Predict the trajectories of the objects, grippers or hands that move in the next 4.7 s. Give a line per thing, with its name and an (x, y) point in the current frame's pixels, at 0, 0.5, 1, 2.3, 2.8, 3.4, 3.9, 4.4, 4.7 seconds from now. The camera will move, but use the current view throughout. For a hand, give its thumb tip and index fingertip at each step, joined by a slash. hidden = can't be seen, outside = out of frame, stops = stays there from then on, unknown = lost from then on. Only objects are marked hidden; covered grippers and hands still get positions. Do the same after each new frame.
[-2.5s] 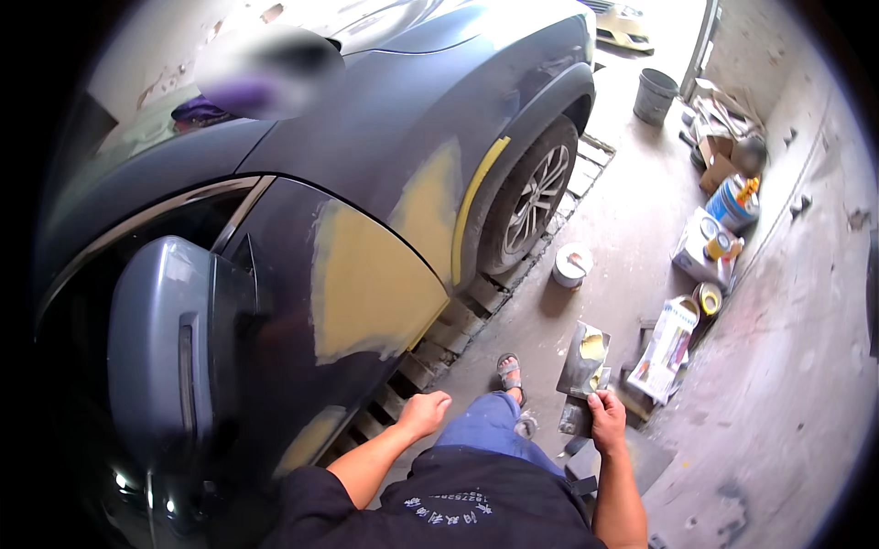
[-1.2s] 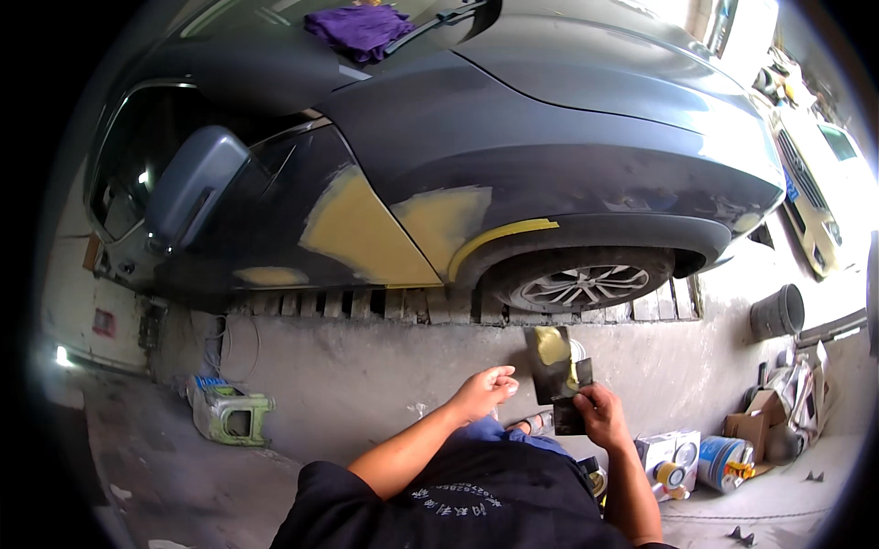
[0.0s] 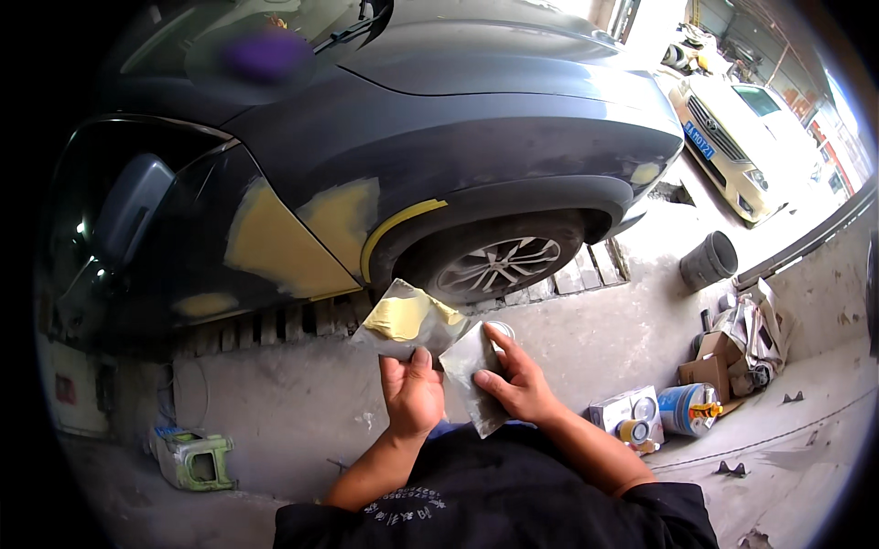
smooth steel scraper blade: (409, 324) (414, 327) (415, 317) (433, 330) (458, 344) (565, 353) (597, 334) (547, 330) (498, 344)
putty-stained steel scraper blade: (477, 377) (479, 358) (473, 343) (466, 348) (507, 337) (572, 381) (597, 368) (553, 365) (513, 371)
lump of yellow putty: (400, 317) (413, 319) (426, 307) (449, 304) (501, 316) (602, 362) (604, 466) hidden hidden
left hand: (424, 353)/(402, 311) (426, 359)/(420, 326) (421, 354)/(426, 325) (433, 357)/(440, 332) (460, 364)/(468, 333) (562, 379)/(570, 359) (592, 363)/(595, 348) (548, 353)/(549, 344) (504, 362)/(503, 354)
right hand: (478, 376)/(488, 327) (476, 359)/(483, 301) (478, 347)/(474, 286) (457, 334)/(459, 282) (507, 337)/(519, 284) (591, 365)/(606, 343) (602, 464)/(618, 465) (584, 471)/(588, 468) (583, 464)/(582, 464)

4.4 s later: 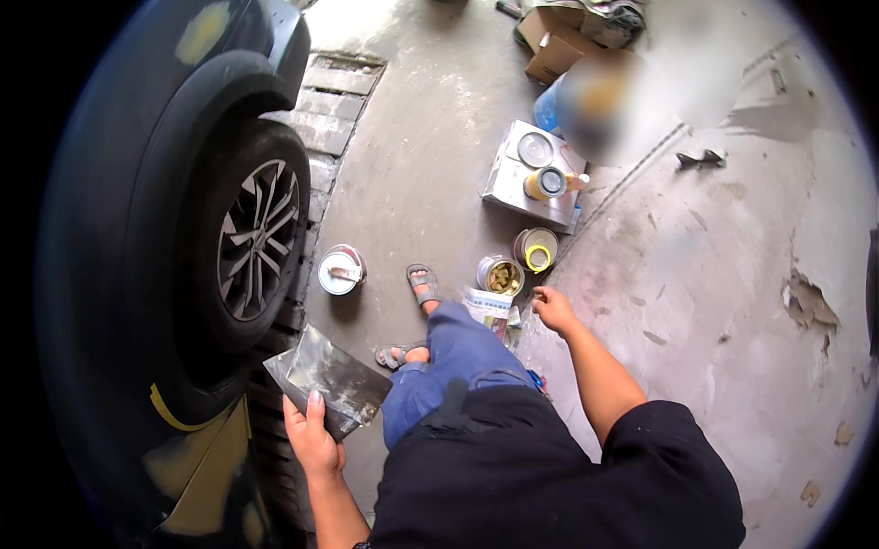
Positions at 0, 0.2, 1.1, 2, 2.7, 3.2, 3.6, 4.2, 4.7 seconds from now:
smooth steel scraper blade: (288, 376) (306, 376) (346, 378) (351, 391) (348, 380) (347, 388) (355, 402) (343, 404) (334, 410)
putty-stained steel scraper blade: (338, 383) (343, 373) (362, 360) (390, 389) (386, 397) (387, 402) (357, 382) (382, 379) (376, 404)
left hand: (317, 393)/(309, 372) (327, 385)/(321, 371) (360, 375)/(352, 369) (339, 397)/(335, 376) (342, 388)/(348, 376) (344, 396)/(352, 380) (343, 408)/(343, 393) (345, 408)/(325, 412) (352, 430)/(338, 404)
right hand: (533, 301)/(535, 288) (525, 295)/(525, 291) (378, 302)/(378, 298) (389, 384)/(372, 385) (382, 398)/(368, 397) (373, 398)/(361, 396) (347, 383)/(334, 377) (373, 379)/(359, 374) (363, 402)/(351, 403)

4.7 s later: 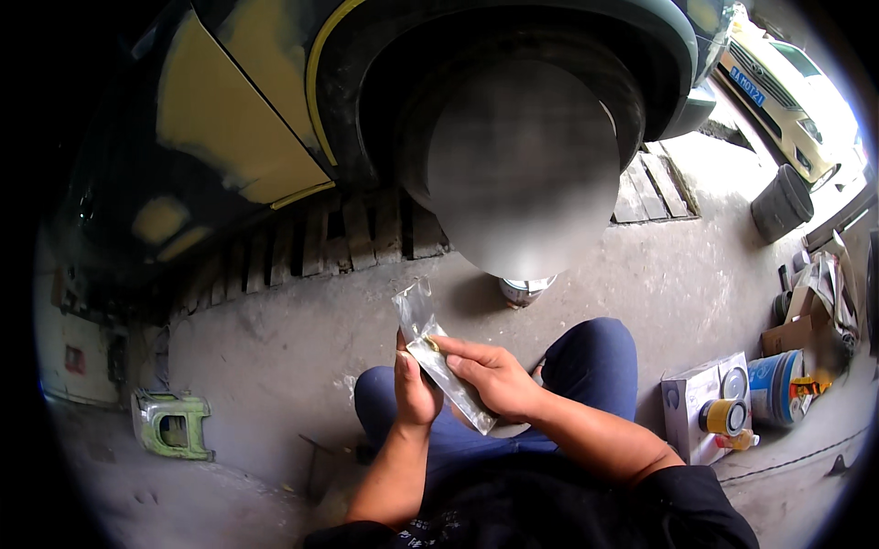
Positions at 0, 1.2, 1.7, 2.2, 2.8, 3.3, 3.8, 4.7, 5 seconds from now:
smooth steel scraper blade: (416, 313) (404, 304) (409, 322) (381, 300) (376, 302) (385, 300) (404, 329) (394, 305) (404, 293)
putty-stained steel scraper blade: (452, 384) (434, 382) (448, 335) (434, 401) (430, 389) (440, 335) (456, 351) (431, 344) (428, 336)
left hand: (392, 356)/(423, 319) (400, 350)/(399, 308) (422, 358)/(420, 310) (376, 330)/(368, 288) (368, 336)/(362, 296) (379, 325)/(378, 286) (391, 332)/(397, 300) (390, 331)/(396, 282) (400, 324)/(406, 287)
right hand: (451, 361)/(431, 342) (431, 359)/(412, 336) (451, 324)/(435, 298) (429, 371)/(406, 350) (432, 360)/(413, 337) (441, 328)/(424, 301) (456, 344)/(434, 320) (425, 326)/(407, 313) (423, 317)/(408, 299)

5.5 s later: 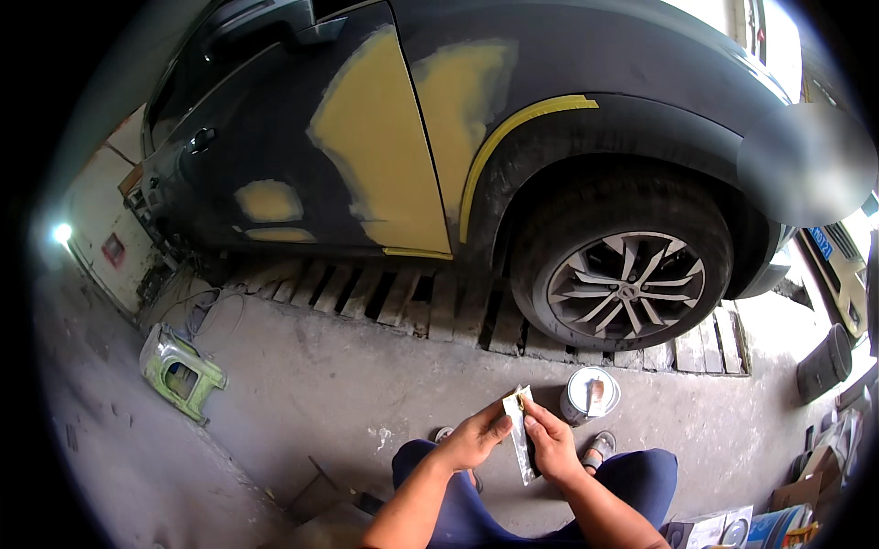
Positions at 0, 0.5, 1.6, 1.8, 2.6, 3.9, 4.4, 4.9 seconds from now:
smooth steel scraper blade: (505, 412) (506, 441) (487, 414) (503, 411) (497, 410) (472, 391) (497, 413) (496, 448)
putty-stained steel scraper blade: (523, 435) (538, 433) (515, 482) (514, 470) (526, 452) (519, 468) (534, 455) (553, 429)
left hand: (509, 420)/(516, 401) (508, 430)/(520, 427) (480, 392)/(507, 397) (489, 399)/(513, 416) (501, 408)/(484, 376) (442, 386)/(471, 359) (480, 417)/(500, 394) (498, 440)/(510, 437)
right hand: (527, 420)/(520, 400) (542, 423)/(537, 403) (510, 471)/(499, 451) (514, 454)/(503, 438) (534, 434)/(526, 419) (520, 458)/(517, 435) (533, 445)/(525, 427) (548, 431)/(539, 410)

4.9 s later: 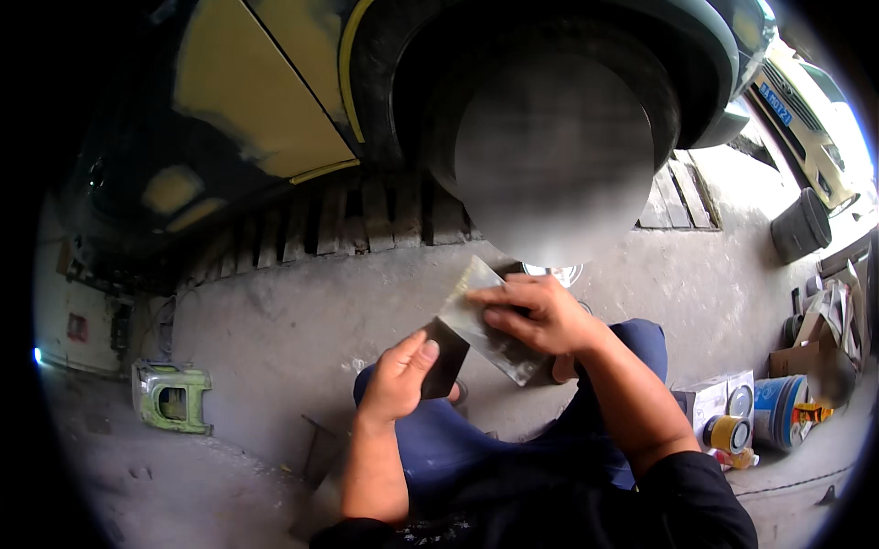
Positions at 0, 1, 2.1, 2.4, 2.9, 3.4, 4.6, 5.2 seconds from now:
smooth steel scraper blade: (439, 357) (448, 364) (438, 346) (445, 359) (441, 342) (439, 336) (446, 366) (457, 361)
putty-stained steel scraper blade: (494, 321) (488, 342) (486, 359) (494, 330) (475, 361) (471, 363) (542, 365) (473, 292)
left hand: (437, 348)/(453, 340) (447, 345)/(441, 359) (418, 344)/(444, 313) (452, 371)/(469, 355) (439, 345)/(445, 310) (427, 336)/(437, 298) (423, 345)/(472, 345) (436, 337)/(480, 343)
right hand: (490, 325)/(470, 302) (487, 344)/(493, 339) (481, 351)/(466, 328) (494, 322)/(477, 296) (476, 333)/(457, 317) (471, 336)/(455, 315) (524, 352)/(498, 342) (477, 327)/(488, 320)

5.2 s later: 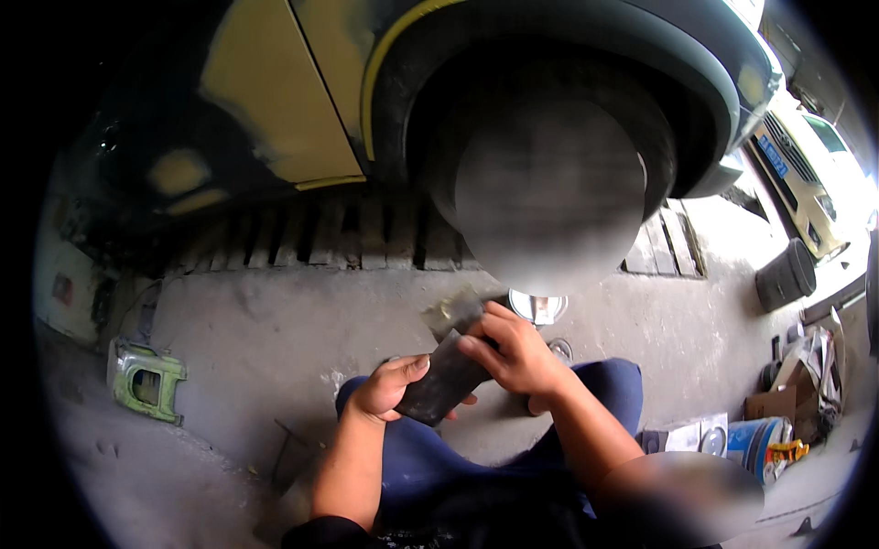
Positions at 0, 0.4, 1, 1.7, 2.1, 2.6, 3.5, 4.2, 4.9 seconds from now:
smooth steel scraper blade: (442, 380) (410, 339) (439, 355) (440, 357) (430, 350) (415, 357) (406, 354) (436, 364) (450, 358)
putty-stained steel scraper blade: (464, 316) (499, 349) (507, 319) (488, 337) (475, 352) (460, 371) (499, 379) (504, 368) (492, 376)
left hand: (425, 355)/(465, 365) (387, 330)/(417, 312) (433, 350)/(439, 337) (437, 353)/(425, 334) (428, 348)/(418, 334) (413, 354)/(407, 343) (403, 351)/(398, 337) (437, 360)/(434, 342) (452, 354)/(440, 339)
right hand: (466, 348)/(476, 343) (496, 339)/(501, 342) (511, 315)/(518, 321) (511, 328)/(512, 310) (481, 371)/(469, 346) (477, 387)/(460, 365) (500, 370)/(503, 352) (519, 357)/(483, 350) (487, 373)/(481, 345)

